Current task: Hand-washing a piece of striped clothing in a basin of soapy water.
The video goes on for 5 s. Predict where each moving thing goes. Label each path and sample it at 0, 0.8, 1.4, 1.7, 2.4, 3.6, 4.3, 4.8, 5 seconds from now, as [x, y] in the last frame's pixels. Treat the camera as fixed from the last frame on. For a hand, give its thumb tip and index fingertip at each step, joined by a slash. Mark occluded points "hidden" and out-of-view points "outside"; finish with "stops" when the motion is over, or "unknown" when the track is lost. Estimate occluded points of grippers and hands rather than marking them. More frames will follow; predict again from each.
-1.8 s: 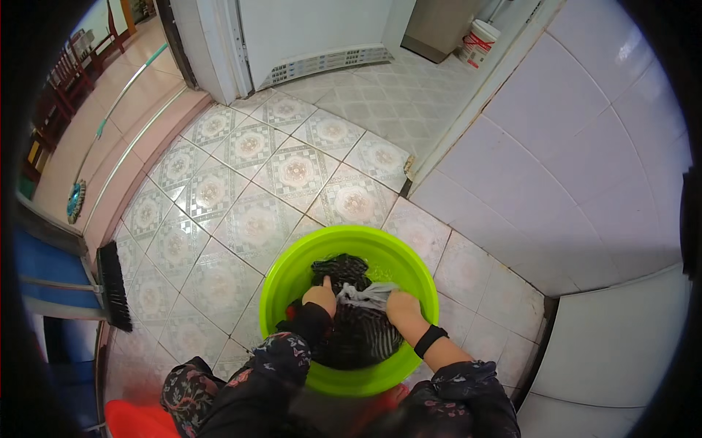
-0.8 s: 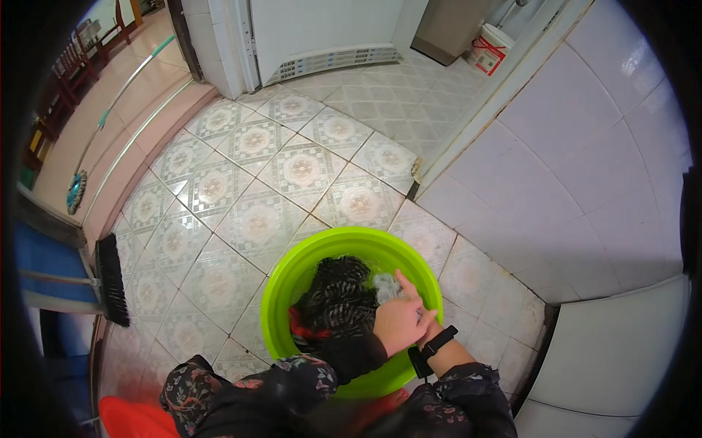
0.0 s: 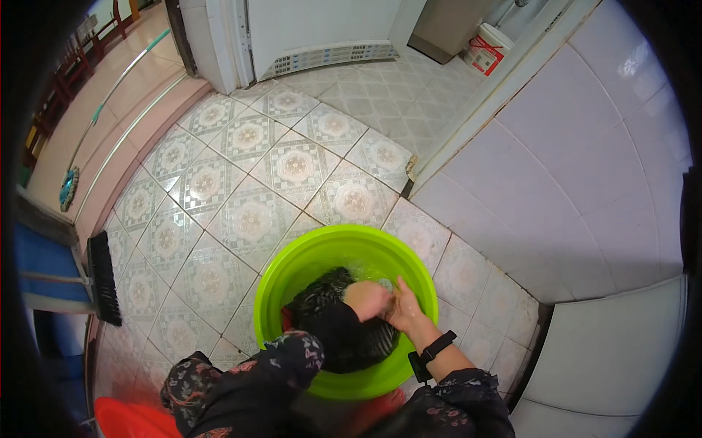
dark striped garment: [342, 326] [342, 326] [342, 326] [342, 326] [355, 332] [376, 328] [364, 322] [348, 317] [347, 308]
pale lavender garment: [386, 291] [376, 280] [392, 290] [381, 301] [329, 294] [304, 325] stops
left hand: [390, 297]/[380, 302] [359, 286]/[361, 262] [411, 297]/[403, 292] [369, 264]/[363, 263] [335, 289]/[328, 274] [383, 275]/[373, 288] [431, 323]/[416, 321] [352, 269]/[335, 255] [369, 288]/[351, 266]
right hand: [397, 277]/[379, 281] [399, 282]/[392, 286] [400, 279]/[389, 279] [395, 277]/[397, 275] [361, 324]/[362, 289] [399, 291]/[389, 291] [411, 285]/[391, 293] [378, 272]/[379, 276] [395, 271]/[388, 286]

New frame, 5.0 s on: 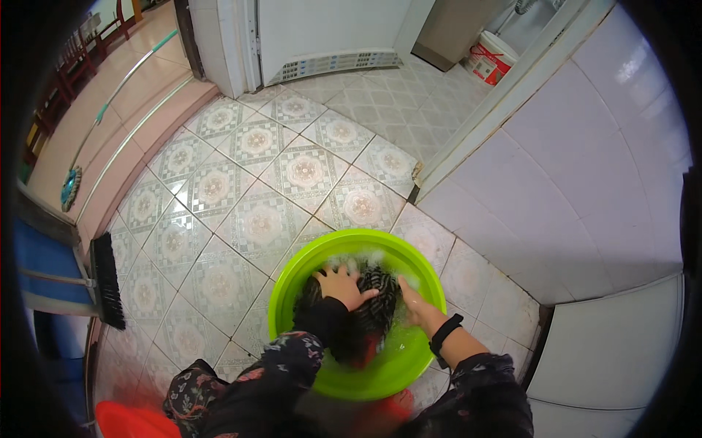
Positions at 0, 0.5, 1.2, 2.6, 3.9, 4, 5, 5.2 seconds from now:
dark striped garment: [362, 309] [346, 303] [374, 308] [377, 321] [379, 318] [375, 335] stops
pale lavender garment: [334, 323] [334, 323] [334, 323] hidden [374, 276] [402, 287] [384, 316] [373, 294]
left hand: [375, 291]/[356, 270] [407, 285]/[391, 295] [430, 315]/[418, 316] [338, 305]/[334, 304] [365, 242]/[370, 264] [394, 271]/[390, 282] [382, 263]/[371, 281] [380, 267]/[365, 276]
right hand: [400, 274]/[391, 290] [396, 286]/[381, 288] [409, 271]/[387, 276] [398, 312]/[400, 309] [392, 296]/[397, 286] [379, 275]/[367, 276] [373, 290]/[367, 279] [390, 273]/[372, 282]

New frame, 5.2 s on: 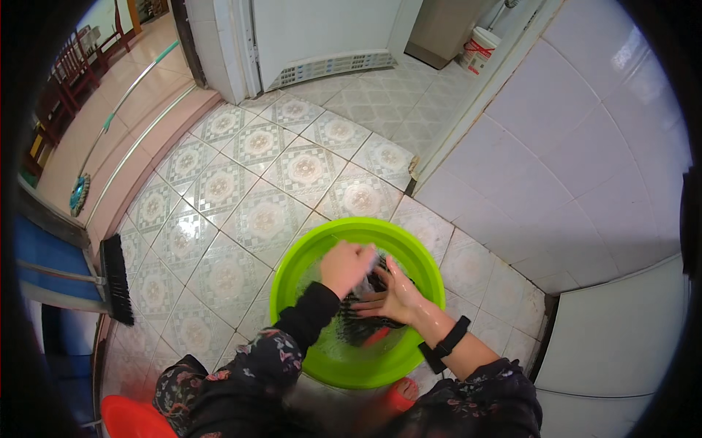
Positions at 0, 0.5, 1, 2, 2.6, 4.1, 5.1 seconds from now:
pale lavender garment: [369, 274] [379, 283] [382, 278] [397, 279] [397, 278] [384, 292] [348, 304]
left hand: [378, 252]/[365, 262] [380, 260]/[373, 272] [369, 250]/[360, 263] [369, 271]/[360, 255] [379, 266]/[374, 260] [374, 251]/[366, 261] [403, 289]/[395, 292]
right hand: [389, 259]/[373, 269] [385, 256]/[377, 262] [395, 251]/[383, 254] [396, 256]/[393, 261] [396, 256]/[393, 267] [387, 273]/[387, 280] [388, 258]/[387, 273]

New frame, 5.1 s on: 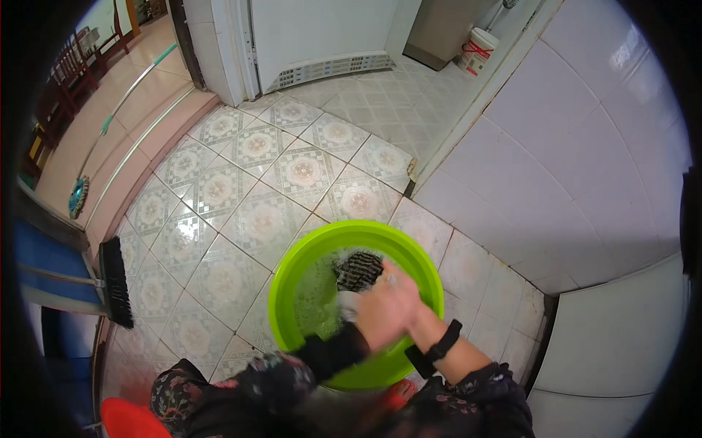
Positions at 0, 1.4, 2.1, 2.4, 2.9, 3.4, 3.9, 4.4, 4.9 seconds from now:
pale lavender garment: [350, 306] [366, 255] [362, 257] [379, 265] [385, 272] [383, 270] [373, 268] [368, 252] [384, 267]
left hand: [404, 291]/[396, 294] [344, 221]/[345, 227] [311, 208]/[312, 216] [333, 224]/[324, 226] [379, 256]/[376, 258] [388, 264]/[378, 265] [379, 255]/[380, 248] [375, 249]/[376, 244] [338, 247]/[338, 239]
right hand: [390, 261]/[389, 275] [389, 268]/[383, 266] [409, 280]/[408, 279] [419, 258]/[406, 252] [412, 265]/[413, 256] [398, 254]/[395, 251] [390, 270]/[386, 266] [373, 279]/[373, 275] [432, 255]/[424, 252]

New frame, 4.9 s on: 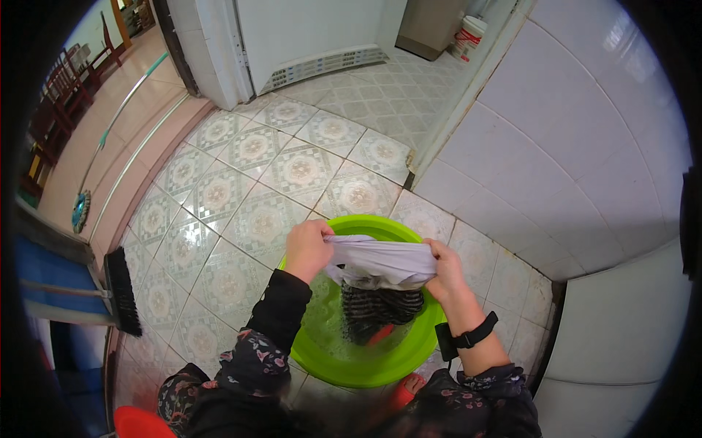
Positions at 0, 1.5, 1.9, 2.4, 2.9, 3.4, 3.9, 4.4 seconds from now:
dark striped garment: [377, 308] [377, 308] [377, 308] [377, 308] [374, 299] [359, 324] [351, 317] [351, 317]
pale lavender garment: [380, 262] [391, 263] [390, 256] [371, 244] [339, 255] [390, 245] [372, 278] [375, 259]
left hand: [331, 245]/[331, 237] [369, 241]/[381, 243] [331, 234]/[335, 235] [371, 225]/[380, 200] [347, 222]/[352, 217] [404, 239]/[411, 219] [352, 286]/[360, 261] [411, 274]/[406, 274]
right hand: [428, 246]/[420, 243] [436, 244]/[428, 234] [448, 240]/[441, 232] [380, 278]/[375, 270] [389, 289]/[391, 272] [364, 369]/[360, 352] [386, 297]/[386, 279] [386, 251]/[372, 257]

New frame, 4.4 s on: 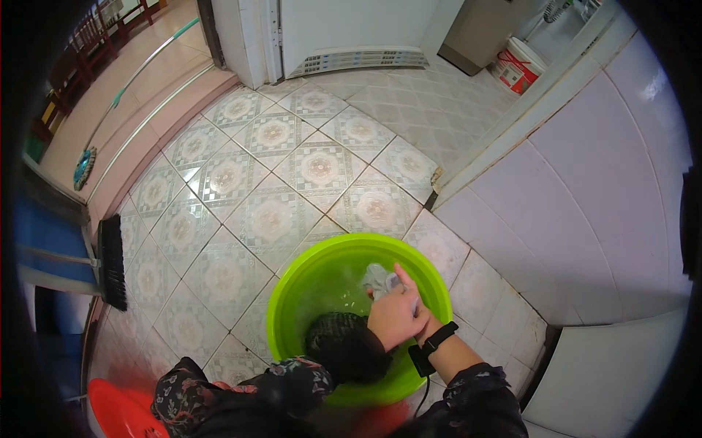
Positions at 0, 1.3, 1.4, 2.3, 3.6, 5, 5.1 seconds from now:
pale lavender garment: [381, 281] [376, 297] [372, 293] [371, 291] [404, 298] [374, 303] [377, 300]
left hand: [416, 305]/[411, 303] [365, 269]/[353, 276] [355, 263]/[344, 275] [353, 263]/[344, 268] [412, 303]/[405, 305] [368, 270]/[358, 279] [366, 268]/[355, 277]
right hand: [393, 272]/[376, 277] [394, 281]/[388, 282] [402, 277]/[395, 285] [405, 276]/[393, 282] [408, 276]/[391, 286] [385, 276]/[374, 275] [386, 276]/[377, 276]

